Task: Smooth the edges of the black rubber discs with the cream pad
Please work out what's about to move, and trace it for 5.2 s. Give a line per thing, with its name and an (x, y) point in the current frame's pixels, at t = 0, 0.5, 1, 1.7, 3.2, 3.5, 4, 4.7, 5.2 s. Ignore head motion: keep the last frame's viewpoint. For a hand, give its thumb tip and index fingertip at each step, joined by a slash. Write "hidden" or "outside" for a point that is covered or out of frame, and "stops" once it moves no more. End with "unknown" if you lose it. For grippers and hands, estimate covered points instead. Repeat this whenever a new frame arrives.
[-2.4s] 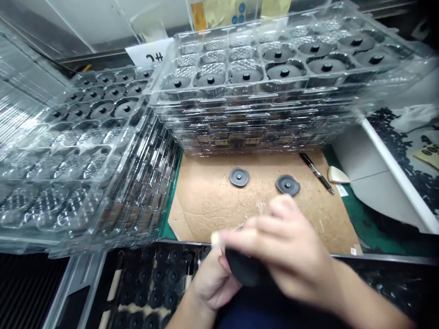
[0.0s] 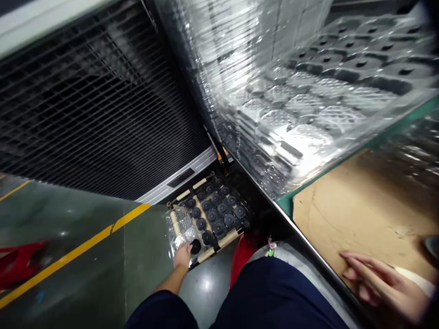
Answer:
black rubber disc: (195, 246) (188, 233) (194, 232) hidden hidden hidden hidden hidden hidden
black rubber disc: (433, 248) (433, 248) (433, 248) (384, 303) (429, 325) (384, 276) (363, 265) (406, 288) outside
cream wedge-shaped pad: (418, 280) (418, 280) (418, 280) (418, 280) (418, 280) (418, 280) outside outside hidden
left hand: (195, 243)/(194, 242) (187, 231)/(184, 230) (204, 232)/(202, 227) (401, 250)/outside outside outside/(438, 258) (409, 268)/(400, 250) outside unknown

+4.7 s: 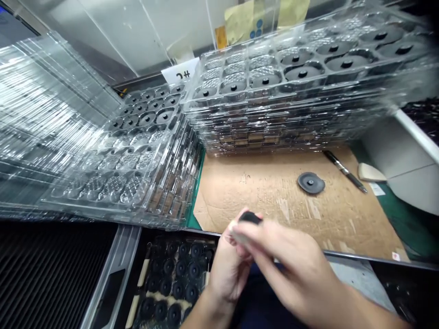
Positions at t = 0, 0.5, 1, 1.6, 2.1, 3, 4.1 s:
black rubber disc: (250, 220) (290, 248) (322, 285) (300, 259) (274, 242) (270, 254) hidden
cream wedge-shaped pad: (239, 237) (313, 256) (303, 259) (291, 211) (297, 208) (266, 221) (240, 236)
left hand: (252, 242)/(249, 213) (288, 278)/(276, 217) (292, 235)/(324, 250) (286, 250)/(305, 230) (271, 253)/(275, 219) (282, 257)/(282, 232) unknown
right hand: (262, 244)/(239, 226) (319, 261)/(296, 241) (327, 260)/(301, 245) (298, 218)/(289, 205) (297, 220)/(286, 206) (290, 234)/(258, 226) (287, 250)/(259, 237)

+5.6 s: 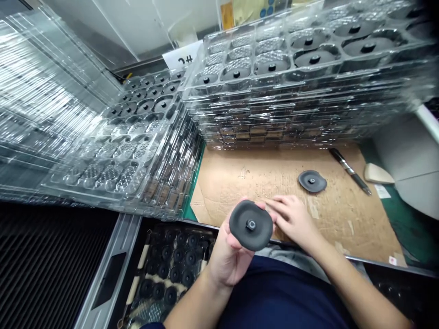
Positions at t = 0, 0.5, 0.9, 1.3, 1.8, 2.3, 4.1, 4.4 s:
black rubber disc: (251, 226) (261, 229) (257, 247) (267, 245) (219, 222) (275, 17) (271, 50) (271, 50)
left hand: (236, 239)/(245, 201) (271, 254)/(235, 202) (271, 283)/(237, 203) (293, 285)/(277, 225) (215, 218)/(215, 221) outside/(279, 14) unknown
right hand: (275, 209)/(266, 200) (282, 218)/(275, 206) (269, 258)/(254, 246) (284, 259)/(269, 242) (255, 184)/(247, 186) (256, 182)/(247, 184) unknown

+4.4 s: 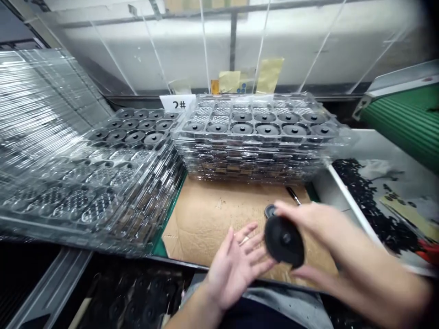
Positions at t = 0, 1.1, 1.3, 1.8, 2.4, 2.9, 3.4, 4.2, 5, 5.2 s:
black rubber disc: hidden (218, 266) (208, 267) (201, 276) (203, 284) (201, 254) (203, 250) (220, 254) (235, 265) (241, 269)
cream wedge-shaped pad: (239, 242) (239, 242) (239, 242) (239, 242) (239, 242) (234, 242) (232, 251) (226, 276) (233, 240) (231, 232)
left hand: (233, 228)/(252, 226) (203, 233)/(225, 223) (201, 241)/(214, 226) (189, 247)/(224, 267) (186, 256)/(220, 287) (190, 257)/(204, 236) (190, 258)/(198, 234) (220, 269)/(222, 233) unknown

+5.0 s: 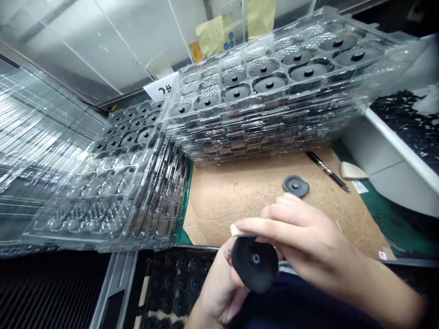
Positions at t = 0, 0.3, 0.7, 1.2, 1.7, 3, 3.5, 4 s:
black rubber disc: (250, 253) (257, 257) (249, 244) (222, 248) hidden (231, 243) (235, 250) (235, 249)
cream wedge-shaped pad: (239, 230) (237, 221) (265, 217) (211, 222) (213, 226) (253, 274) (252, 246) (290, 246)
right hand: (260, 253)/(231, 243) (262, 233)/(241, 221) (269, 223)/(259, 214) (233, 254)/(213, 233) (239, 234)/(218, 232) (278, 279)/(256, 260) (269, 257)/(239, 239) (296, 249)/(287, 230)

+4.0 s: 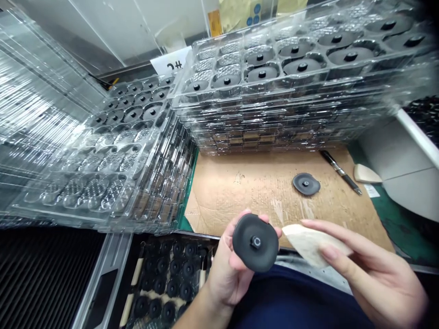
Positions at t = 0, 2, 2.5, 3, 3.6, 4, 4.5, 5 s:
black rubber disc: (255, 242) (286, 260) (268, 252) (240, 240) (242, 243) (247, 275) (289, 287) (337, 251)
cream wedge-shaped pad: (312, 245) (291, 241) (278, 220) (267, 216) stops
left hand: (255, 256)/(248, 215) (272, 262)/(286, 228) (253, 259)/(269, 218) (217, 244)/(242, 213) (262, 273)/(214, 213) (270, 325)/(245, 225) outside/(256, 214) (319, 249)/(333, 269)
right hand: (318, 248)/(306, 228) (319, 244)/(301, 217) (302, 225)/(280, 216) (276, 216)/(265, 204) (277, 241)/(268, 223) (262, 291)/(250, 277) (322, 290)/(316, 287) (361, 244)/(362, 282)

